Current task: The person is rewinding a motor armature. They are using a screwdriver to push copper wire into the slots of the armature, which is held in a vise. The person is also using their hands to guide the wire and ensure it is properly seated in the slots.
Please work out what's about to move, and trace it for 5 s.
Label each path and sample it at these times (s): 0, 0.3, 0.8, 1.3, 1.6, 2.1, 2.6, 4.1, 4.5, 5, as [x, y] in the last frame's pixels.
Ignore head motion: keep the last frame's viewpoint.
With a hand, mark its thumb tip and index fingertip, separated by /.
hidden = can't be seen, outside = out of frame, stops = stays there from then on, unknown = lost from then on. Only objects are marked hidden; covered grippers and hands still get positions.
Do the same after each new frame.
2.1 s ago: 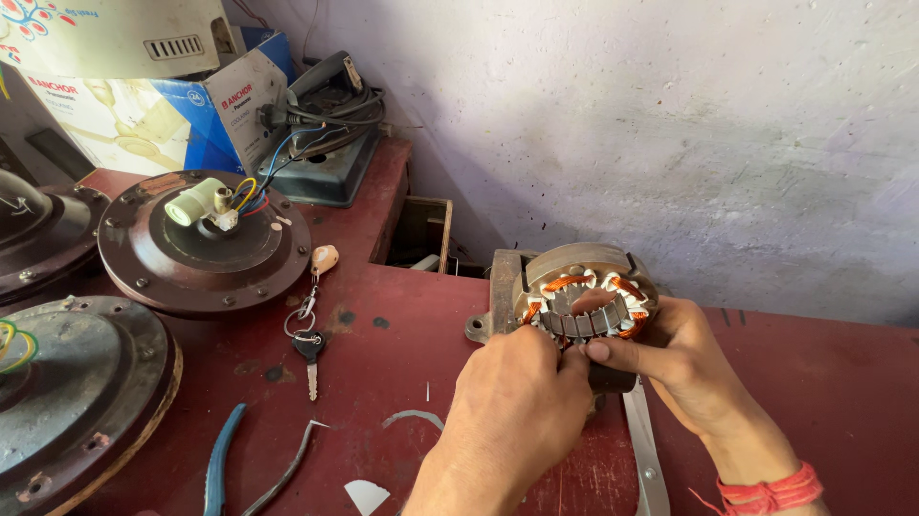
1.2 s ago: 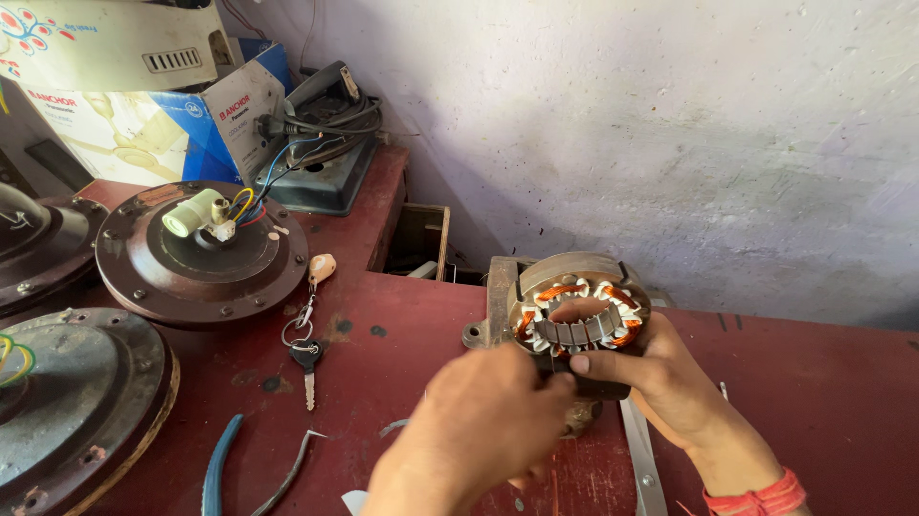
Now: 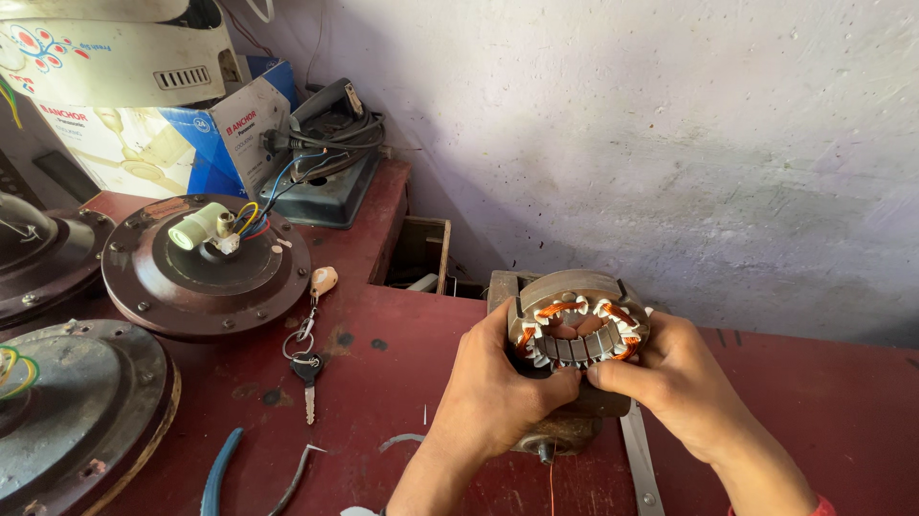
length of copper wire: [551, 484] [551, 484] [553, 504] hidden hidden hidden [590, 470] [646, 483] [593, 456] [579, 466]
left hand: [570, 377]/[565, 316] [570, 376]/[565, 319] [576, 373]/[563, 329] [574, 376]/[557, 334] [575, 374]/[558, 334] [570, 375]/[558, 330] [575, 376]/[557, 333] [586, 379]/[563, 323] [579, 374]/[563, 315] [574, 354]/[562, 306]
right hand: [599, 370]/[584, 338] [595, 371]/[588, 347] outside/[536, 472] outside outside [561, 509]/[550, 483] outside [672, 441]/[641, 391] [612, 395]/[569, 322] [595, 396]/[566, 325]

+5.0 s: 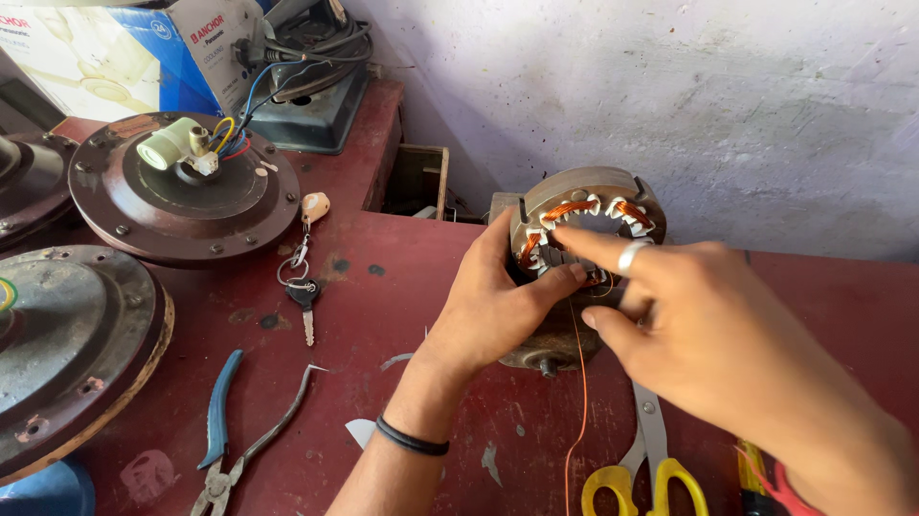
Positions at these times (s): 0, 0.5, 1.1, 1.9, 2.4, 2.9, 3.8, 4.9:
length of copper wire: [584, 380] [582, 382] [598, 383] [577, 386] [621, 392] [611, 389] [623, 384] [584, 357]
left hand: [582, 270]/[570, 224] [571, 243]/[568, 221] [550, 254]/[555, 227] [580, 289]/[571, 239] [581, 291]/[571, 244] [582, 291]/[563, 249] [586, 289]/[563, 247] [588, 299]/[572, 232]
right hand: [602, 313]/[574, 243] [603, 303]/[599, 245] [592, 291]/[593, 248] [615, 312]/[617, 299] [627, 376]/[622, 366] [683, 362]/[705, 331] [630, 413]/[636, 406] [597, 297]/[570, 234]

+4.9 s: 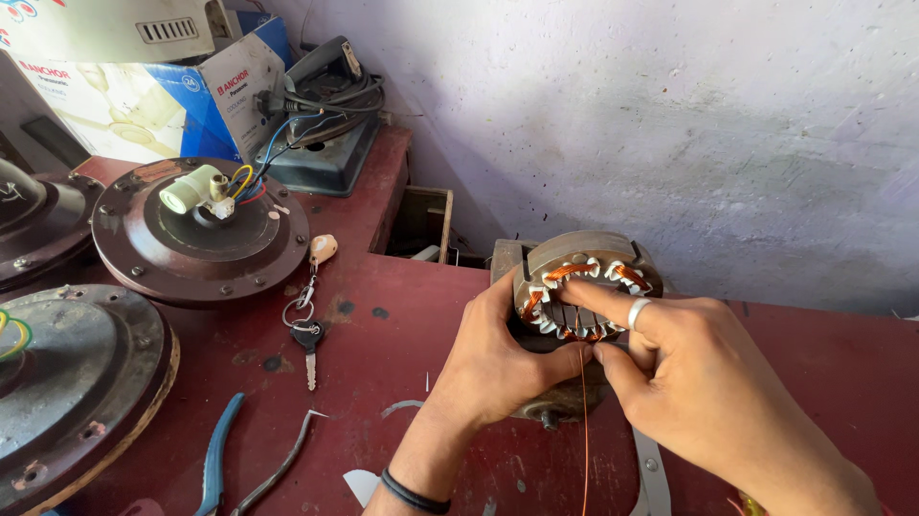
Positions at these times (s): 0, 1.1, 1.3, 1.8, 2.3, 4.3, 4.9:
length of copper wire: [584, 409] [600, 420] [596, 419] [564, 444] [591, 439] [555, 434] [553, 435]
yellow-handled screwdriver: [750, 503] [750, 503] [750, 503] [750, 503] hidden hidden [735, 447]
left hand: [587, 350]/[571, 283] [586, 340]/[566, 295] [581, 340]/[571, 287] [519, 317]/[565, 292] [549, 323]/[559, 299] [592, 353]/[569, 309] [582, 346]/[571, 304]
right hand: [596, 348]/[569, 285] [592, 362]/[603, 351] [587, 331]/[586, 318] [577, 337]/[575, 316] [578, 386]/[581, 378] unknown

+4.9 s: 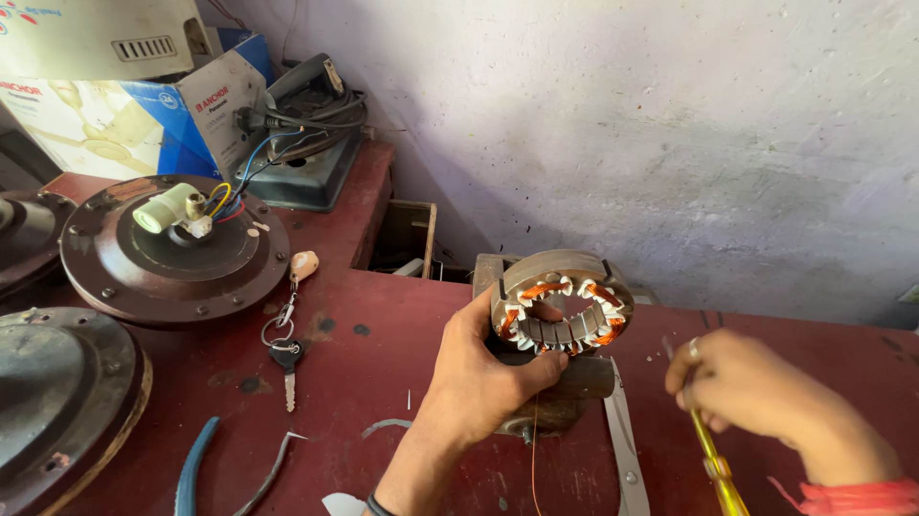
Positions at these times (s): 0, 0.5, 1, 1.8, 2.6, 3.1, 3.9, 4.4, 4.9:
length of copper wire: [534, 451] [536, 458] [536, 481] [535, 483] [532, 482] [535, 482] [535, 476] [529, 471] [526, 471]
yellow-handled screwdriver: [712, 459] [770, 340] [757, 477] [672, 503] [641, 491] [637, 483] [691, 496] [678, 491] [743, 459]
right hand: [685, 396]/[682, 390] [798, 293]/[818, 257] [719, 400]/[718, 392] [619, 410]/[605, 396] [605, 385]/[598, 388] [604, 382]/[596, 384] [633, 401]/[617, 398] [605, 392]/[597, 392] [641, 377]/[625, 393]

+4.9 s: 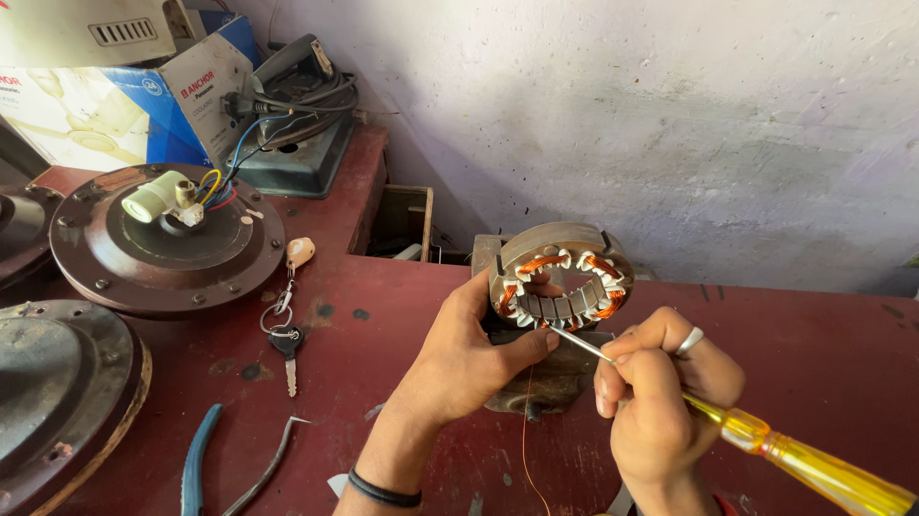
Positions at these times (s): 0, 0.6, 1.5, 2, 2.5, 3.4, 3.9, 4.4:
yellow-handled screwdriver: [740, 427] [739, 412] [686, 471] [670, 461] [641, 452] [682, 316] [671, 379] [631, 334]
right hand: [637, 350]/[621, 367] [629, 342]/[618, 367] [634, 377]/[617, 368] [626, 364]/[614, 361] [609, 355]/[601, 362] [673, 329]/[708, 351] [653, 381]/[697, 404] [602, 418]/[593, 396]

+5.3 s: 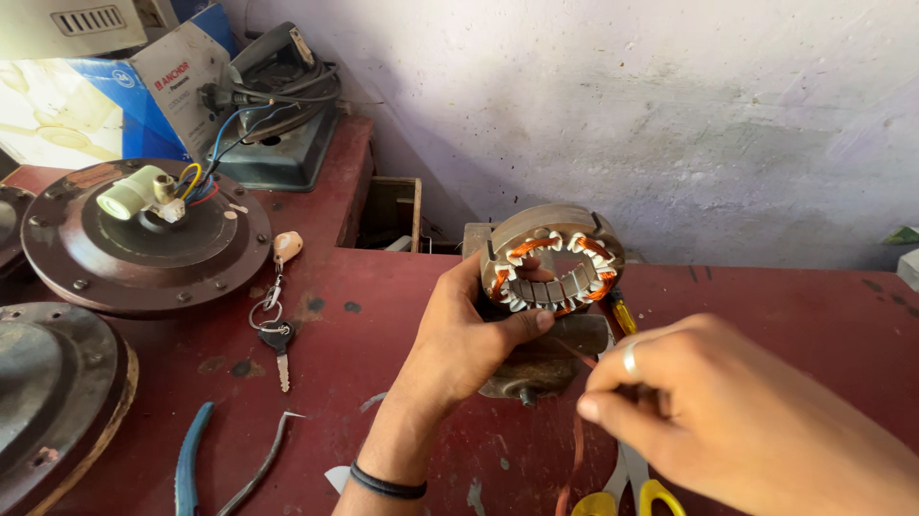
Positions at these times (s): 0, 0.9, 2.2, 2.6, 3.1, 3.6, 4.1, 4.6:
length of copper wire: [580, 423] [586, 402] [529, 409] [549, 429] [556, 420] [558, 418] [550, 445] [545, 466]
left hand: [551, 320]/[541, 275] [561, 326]/[538, 274] [542, 303]/[542, 275] [532, 285]/[539, 269] [498, 308]/[536, 263] [485, 311]/[529, 277] [505, 309]/[541, 279] [553, 327]/[534, 278]
right hand: [590, 405]/[595, 399] [590, 302]/[594, 281] [568, 336]/[568, 313] [532, 369]/[542, 361] [548, 319]/[552, 305] [548, 315]/[552, 291] [527, 355]/[528, 343] [524, 415]/[518, 397]

